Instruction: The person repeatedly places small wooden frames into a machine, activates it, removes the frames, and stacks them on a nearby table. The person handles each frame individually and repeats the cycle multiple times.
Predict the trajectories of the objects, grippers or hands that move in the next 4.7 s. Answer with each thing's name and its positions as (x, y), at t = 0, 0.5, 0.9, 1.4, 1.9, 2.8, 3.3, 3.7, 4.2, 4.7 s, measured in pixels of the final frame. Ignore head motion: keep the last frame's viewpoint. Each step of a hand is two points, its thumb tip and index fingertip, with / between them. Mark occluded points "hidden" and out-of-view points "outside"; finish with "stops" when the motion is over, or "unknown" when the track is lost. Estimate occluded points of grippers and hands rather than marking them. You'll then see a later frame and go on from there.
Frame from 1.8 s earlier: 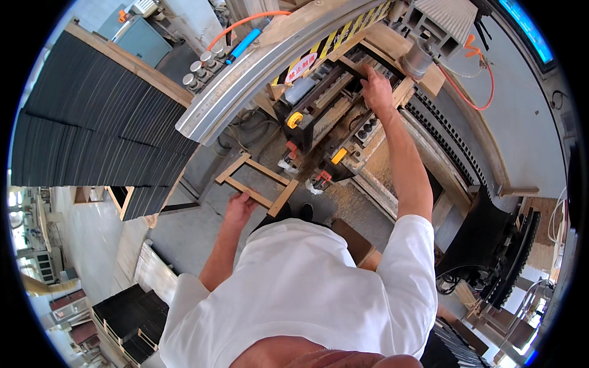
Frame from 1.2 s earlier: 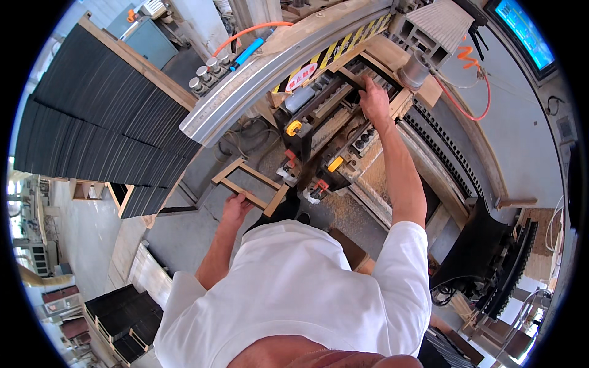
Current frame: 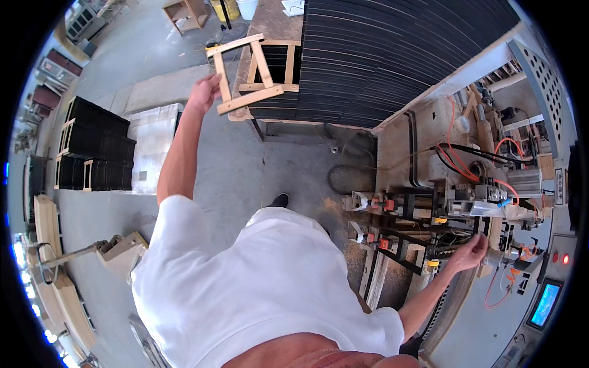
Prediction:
small wooden frame with black edges: (245, 74) (276, 66) (271, 63) (270, 62) (269, 69) stops
small wooden frame with black edges: (486, 228) (486, 228) (486, 228) (486, 228) (486, 228) (485, 249) (483, 245) (484, 246) (459, 257) (422, 235)
small wooden frame with black edges: hidden hidden hidden hidden hidden outside (504, 276) (496, 253) (496, 258) (492, 250)
left hand: (220, 74)/(225, 73) (255, 62)/(252, 60) (273, 96)/(276, 81) (273, 92)/(276, 78) (348, 212)/(358, 207) (470, 231)/(463, 230) (459, 234)/(457, 235) (451, 237)/(454, 238) (414, 228)/(418, 226) (376, 208)/(380, 207)
right hand: (479, 237)/(483, 236) (412, 216)/(418, 212) (392, 208)/(400, 203) (366, 207)/(373, 200) (425, 313)/(443, 309) outside (456, 282)/(463, 279) (453, 251)/(459, 249) (468, 246)/(471, 241) (469, 239)/(472, 237)

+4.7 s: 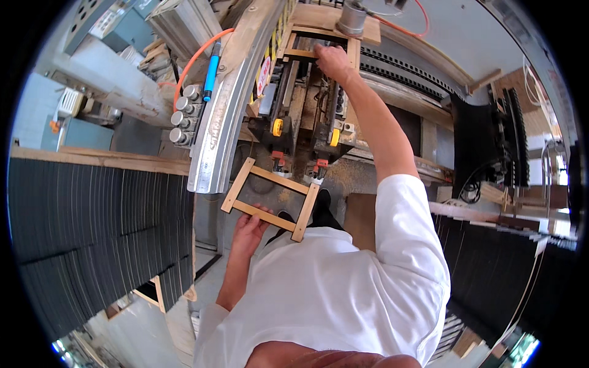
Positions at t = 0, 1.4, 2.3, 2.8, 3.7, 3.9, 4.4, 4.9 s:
small wooden frame with black edges: (271, 199) (271, 199) (274, 199) (267, 198) (165, 326) (150, 319) (142, 290) (146, 294)
small wooden frame with black edges: (322, 48) (322, 47) (319, 45) (309, 47) (238, 185) stops
left hand: (257, 214)/(259, 205) (259, 208)/(260, 202) (266, 206)/(267, 201) (270, 201)/(270, 195) (159, 323)/(156, 316) (148, 316)/(146, 308) (139, 285)/(141, 284) (141, 290)/(141, 287)
right hand: (321, 60)/(319, 55) (339, 58)/(356, 61) (335, 60)/(331, 55) (335, 61)/(335, 50) (259, 146)/(257, 140) (247, 231)/(241, 225) (269, 251)/(267, 244) (262, 267)/(260, 260)

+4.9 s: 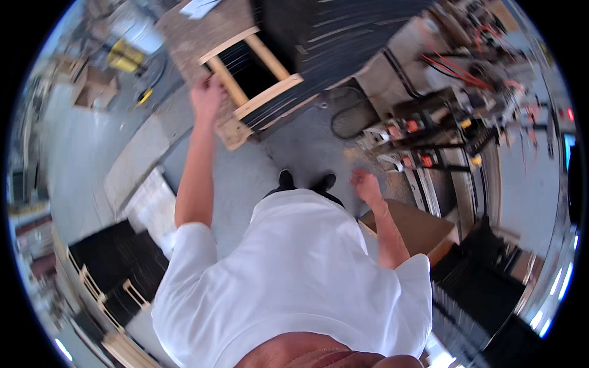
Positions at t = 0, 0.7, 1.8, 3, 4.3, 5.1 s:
small wooden frame with black edges: (488, 138) (488, 138) (489, 117) (472, 146) (428, 142) (421, 140)
small wooden frame with black edges: hidden (517, 305) (519, 169) (504, 117) (507, 118) (500, 112)
left hand: (218, 76)/(214, 77) (413, 158)/(415, 156) (480, 113)/(475, 114) (446, 148)/(447, 141) (406, 145)/(404, 142) (392, 147)/(389, 136)
right hand: (353, 179)/(355, 172) (508, 314)/(507, 320) (502, 191)/(505, 189) (486, 122)/(487, 117) (488, 120)/(489, 117) (488, 118)/(492, 117)

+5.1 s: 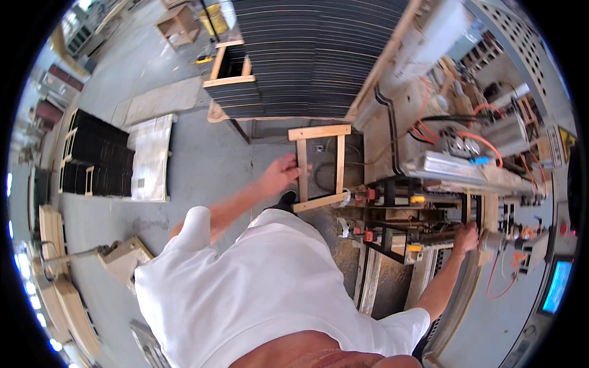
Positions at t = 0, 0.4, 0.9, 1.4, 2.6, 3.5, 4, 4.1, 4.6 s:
small wooden frame with black edges: (230, 64) (230, 64) hidden hidden (222, 65) (211, 138) (170, 156) (172, 163) (195, 191)
small wooden frame with black edges: (320, 168) (208, 92) (241, 64) (240, 64) (228, 52) (220, 61) (199, 145) (202, 154) (219, 185)
small wooden frame with black edges: (475, 213) (438, 209) (438, 209) (438, 209) (438, 209) hidden hidden hidden hidden
left hand: (300, 170)/(306, 161) (184, 97)/(193, 91) (221, 58)/(225, 59) (223, 58)/(222, 56) (224, 76)/(230, 65) (220, 85)/(226, 72) (184, 188)/(197, 169) (186, 197)/(201, 180) (198, 214)/(216, 197)
right hand: (463, 225)/(469, 225) (450, 204)/(453, 205) (312, 189)/(316, 185) (273, 175)/(277, 172) (242, 83)/(241, 96) (236, 185)/(242, 186) (197, 180)/(211, 175) (198, 189)/(211, 184) (218, 217)/(226, 216)

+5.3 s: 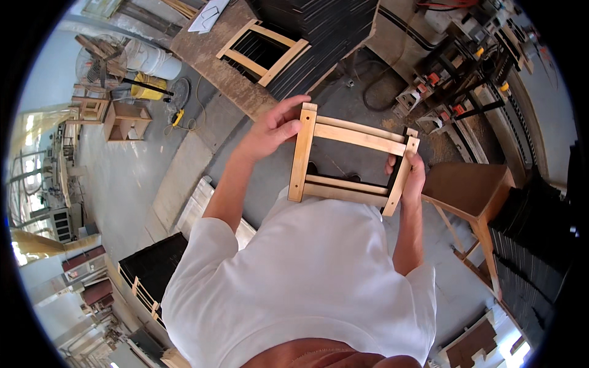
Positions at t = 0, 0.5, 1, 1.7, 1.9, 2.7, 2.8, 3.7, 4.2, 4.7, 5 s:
small wooden frame with black edges: (352, 156) (336, 154) (341, 163) (346, 172) (345, 172) (352, 175) (352, 174) (460, 130) (568, 150) hidden hidden
small wooden frame with black edges: (351, 162) (330, 157) (335, 166) (344, 174) (346, 175) (354, 175) (354, 175) (476, 148) (568, 148) hidden hidden
left hand: (301, 122)/(307, 100) (278, 122)/(288, 107) (290, 135)/(297, 120) (292, 138)/(300, 122) (292, 139)/(299, 123) (299, 141)/(306, 127) (298, 140)/(305, 124) outside unknown
right hand: (411, 153)/(396, 150) (395, 144)/(402, 121) (404, 147)/(406, 130) (412, 156)/(413, 140) (414, 158)/(409, 141) (416, 151)/(409, 144) (417, 151)/(409, 143) (561, 178)/(557, 134) unknown

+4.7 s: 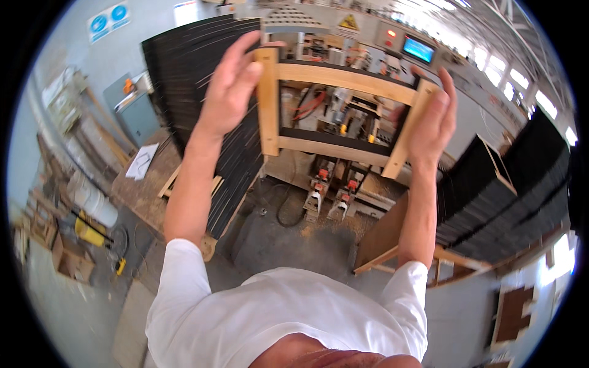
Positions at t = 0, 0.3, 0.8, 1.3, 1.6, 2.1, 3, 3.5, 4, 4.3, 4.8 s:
small wooden frame with black edges: (339, 112) (335, 104) (267, 175) (190, 204) (195, 190) (195, 193) hidden hidden hidden hidden hidden
small wooden frame with black edges: (339, 112) (337, 102) (265, 176) (184, 200) (188, 185) stops
small wooden frame with black edges: hidden hidden hidden hidden hidden hidden hidden (477, 138) (493, 139) (429, 131) (372, 114)
left hand: (260, 64)/(263, 37) (264, 61)/(258, 23) (214, 149)/(210, 131) (163, 178)/(163, 179) (171, 160)/(168, 161) (157, 180)/(168, 184) (169, 203)/(168, 209) (252, 264)/(252, 263) (362, 131)/(363, 135) (359, 110)/(356, 117) (360, 132)/(360, 130)
right hand: (445, 91)/(439, 71) (441, 90)/(433, 68) (332, 133)/(323, 128) (220, 179)/(223, 185) (229, 179)/(238, 186) (221, 211)/(222, 213) (300, 239)/(301, 232) (478, 150)/(483, 146) (497, 153)/(500, 146) (435, 147)/(434, 138) (376, 125)/(375, 120)

